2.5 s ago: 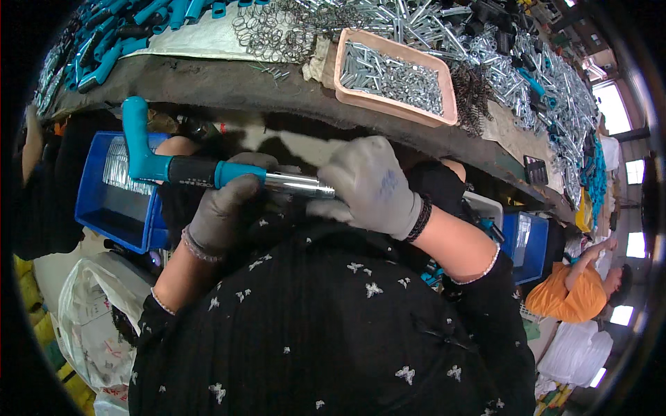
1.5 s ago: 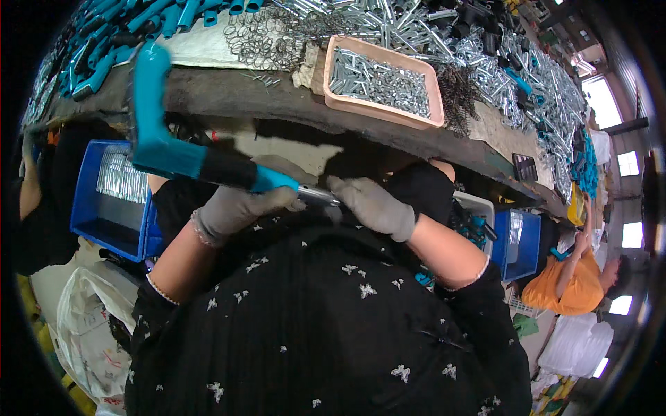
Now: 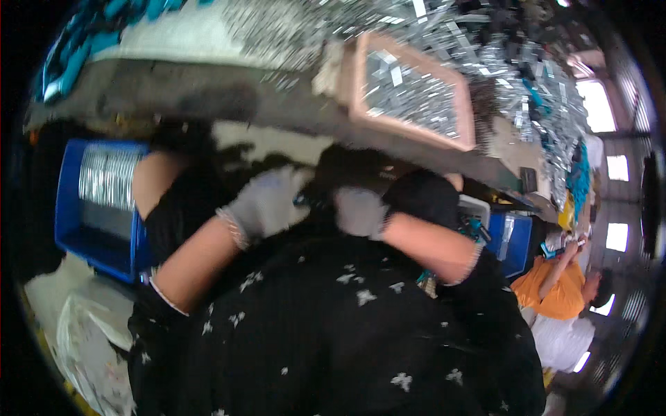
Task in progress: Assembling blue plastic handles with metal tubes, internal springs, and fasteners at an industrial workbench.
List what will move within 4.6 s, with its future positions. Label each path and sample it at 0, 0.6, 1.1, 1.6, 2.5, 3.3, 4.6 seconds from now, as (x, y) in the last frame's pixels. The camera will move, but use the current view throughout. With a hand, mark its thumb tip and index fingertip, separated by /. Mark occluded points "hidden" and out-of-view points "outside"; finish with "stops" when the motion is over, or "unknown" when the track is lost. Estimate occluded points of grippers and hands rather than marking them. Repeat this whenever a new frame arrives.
blue angled handle with black grip and metal tube: (310, 200) hidden hidden (393, 265) hidden hidden hidden
left hand: (306, 200)/(307, 174) (301, 194)/(300, 194) (288, 188)/(287, 189) (320, 224)/(335, 204) (290, 239)/(293, 206) unknown
right hand: (333, 214)/(337, 206) (295, 210)/(301, 206) (292, 206)/(292, 198) (409, 297)/(416, 274) (456, 235)/(461, 236) (447, 175)/(452, 155) (489, 152)/(490, 150)

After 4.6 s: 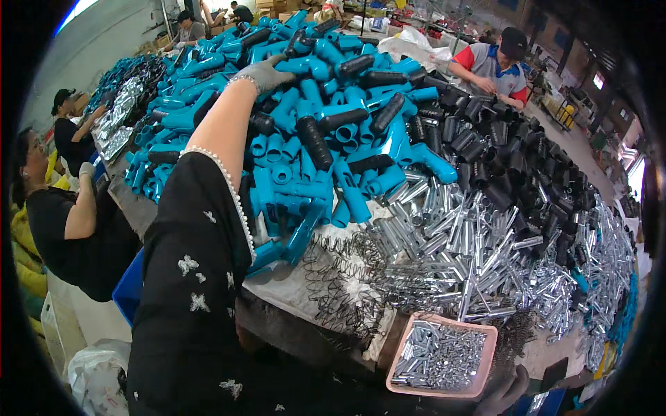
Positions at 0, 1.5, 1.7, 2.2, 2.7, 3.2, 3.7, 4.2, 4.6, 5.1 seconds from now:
shiny metal tube: hidden hidden hidden hidden hidden hidden (532, 342) (500, 381) outside (322, 401)
thin metal rod: hidden hidden hidden hidden hidden hidden hidden (489, 268) outside hidden
left hand: (294, 78)/(283, 58) (408, 72)/(389, 53) (355, 95)/(338, 91) (373, 109)/(352, 65) (385, 317)/(391, 283) (388, 351)/(403, 332) (445, 260)/(452, 250) (488, 268)/(488, 240) outside/(350, 414) (328, 415)/(332, 402)
right hand: (515, 372)/(520, 365) (499, 376)/(509, 368) (503, 376)/(507, 371) (513, 366)/(520, 358) unknown

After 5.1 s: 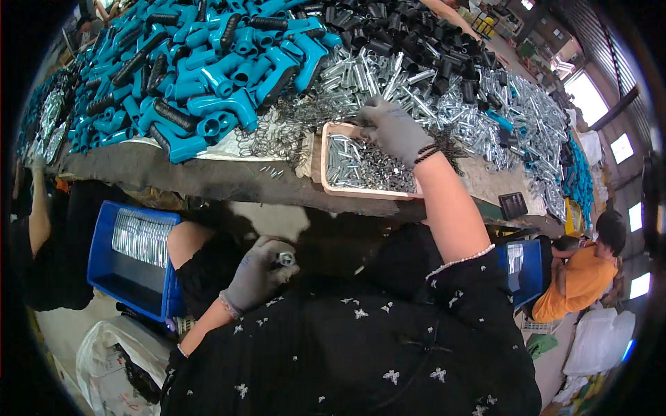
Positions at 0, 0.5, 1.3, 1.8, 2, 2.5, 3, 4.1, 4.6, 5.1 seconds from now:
shiny metal tube: (285, 259) (294, 248) (178, 276) (135, 239) (140, 236) (158, 227) (305, 237) (320, 275) (323, 268) (274, 261)
thin wire coil spring: hidden (325, 238) hidden hidden hidden hidden (313, 229) (336, 268) (341, 259) (285, 250)
flat curved metal lever: hidden hidden hidden hidden hidden (173, 231) (321, 263) (287, 289) (293, 279) (249, 294)
left hand: (298, 275)/(294, 256) (281, 264)/(285, 251) (172, 278)/(171, 259) (138, 248)/(141, 241) (161, 248)/(161, 248) (168, 246)/(171, 246) (303, 274)/(300, 264) (300, 293)/(296, 276) (302, 283)/(297, 266) (256, 278)/(255, 271)
right hand: (367, 131)/(363, 121) (351, 228)/(341, 221) (274, 251)/(260, 234) (297, 241)/(290, 237) (308, 242)/(302, 239) (310, 255)/(302, 245) (316, 274)/(313, 261) (351, 262)/(346, 263) (354, 249)/(353, 249) (304, 176)/(306, 167)

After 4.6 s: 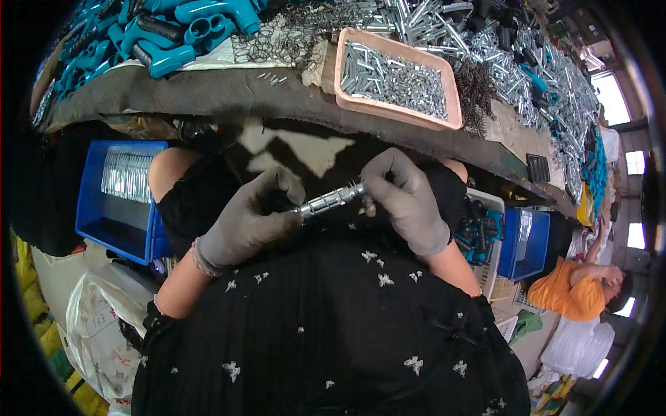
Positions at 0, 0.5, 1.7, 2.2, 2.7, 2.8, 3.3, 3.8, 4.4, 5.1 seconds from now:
shiny metal tube: (328, 202) (268, 190) (304, 171) (324, 207) (314, 221) hidden hidden hidden hidden hidden
thin wire coil spring: (352, 192) (282, 176) (324, 156) hidden hidden hidden hidden hidden hidden hidden
flat curved metal lever: (289, 214) (234, 231) (256, 211) (273, 230) (287, 232) (287, 230) (282, 230) (276, 230) (267, 230) (271, 235)
blue slotted plastic handle: hidden hidden (445, 88) (387, 180) (361, 203) (351, 209) (327, 206) (322, 176) (311, 169) (300, 189)
small metal pin: hidden hidden hidden hidden hidden hidden hidden (363, 52) (337, 135) hidden
left hand: (300, 219)/(296, 198) (244, 211)/(243, 203) (268, 190)/(275, 185) (290, 213)/(286, 202) (305, 214)/(303, 208) (308, 204)/(309, 201) (303, 203)/(315, 194) (309, 196)/(323, 182) (297, 191)/(311, 174) (304, 207)/(311, 187)
right hand: (369, 181)/(367, 182) (313, 81)/(317, 73) (445, 121)/(439, 96) (409, 171)/(399, 161) (382, 202)/(376, 186) (368, 210)/(365, 191) (334, 200)/(331, 190) (374, 58)/(376, 52) (355, 136)/(349, 127) (323, 189)/(318, 175)

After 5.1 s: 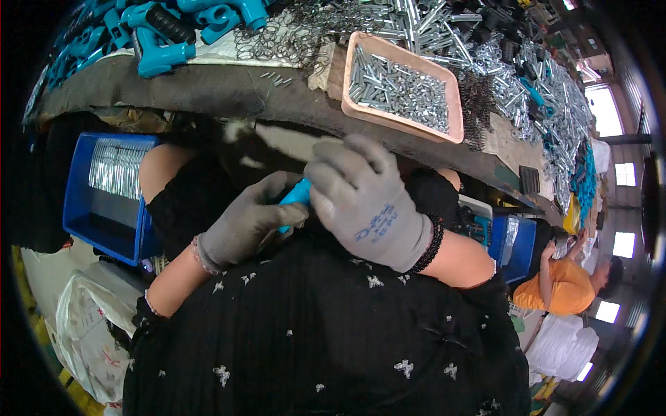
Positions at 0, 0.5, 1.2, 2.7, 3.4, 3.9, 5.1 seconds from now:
flat curved metal lever: (266, 241) (271, 241) hidden (293, 220) (287, 231) (283, 238) (286, 184)
blue slotted plastic handle: (298, 194) (304, 201) (332, 177) (328, 146) (335, 164) (309, 165) (257, 99)
small metal fastener: hidden hidden (431, 108) (353, 160) hidden hidden hidden
left hand: (302, 214)/(308, 192) (304, 220)/(314, 198) (312, 202)/(324, 167) (314, 163)/(322, 141) (316, 200)/(323, 153) (300, 155)/(320, 156) (228, 93)/(275, 95)
right hand: (322, 197)/(319, 183) (328, 197)/(329, 192) (435, 106)/(440, 99) (361, 163)/(350, 155) (333, 191)/(328, 156) (408, 99)/(411, 92) (263, 221)/(278, 209)

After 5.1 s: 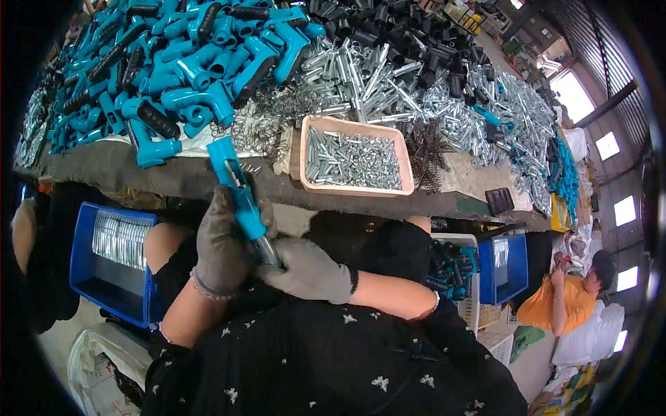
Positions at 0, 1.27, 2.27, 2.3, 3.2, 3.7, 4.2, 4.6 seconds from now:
flat curved metal lever: (267, 253) (281, 282) hidden hidden hidden hidden hidden hidden
blue slotted plastic handle: (236, 187) (293, 221) (303, 232) (304, 231) (283, 235) (291, 235) (287, 235) (282, 254)
black plastic grip sleeve: hidden (332, 195) (305, 221) (307, 221) (286, 226) (295, 226) (290, 227) (282, 253)
left hand: (214, 186)/(249, 185) (275, 225)/(301, 227) (313, 223)/(322, 229) (308, 221)/(319, 228) (290, 231)/(299, 232) (299, 239)/(304, 234) (295, 236)/(298, 233) (291, 273)/(288, 251)
right hand: (254, 283)/(266, 273) (315, 212)/(329, 163) (411, 152)/(417, 138) (422, 145)/(428, 131) (445, 162)/(448, 156) (464, 159)/(461, 155) (480, 164)/(475, 165) (346, 240)/(334, 226)

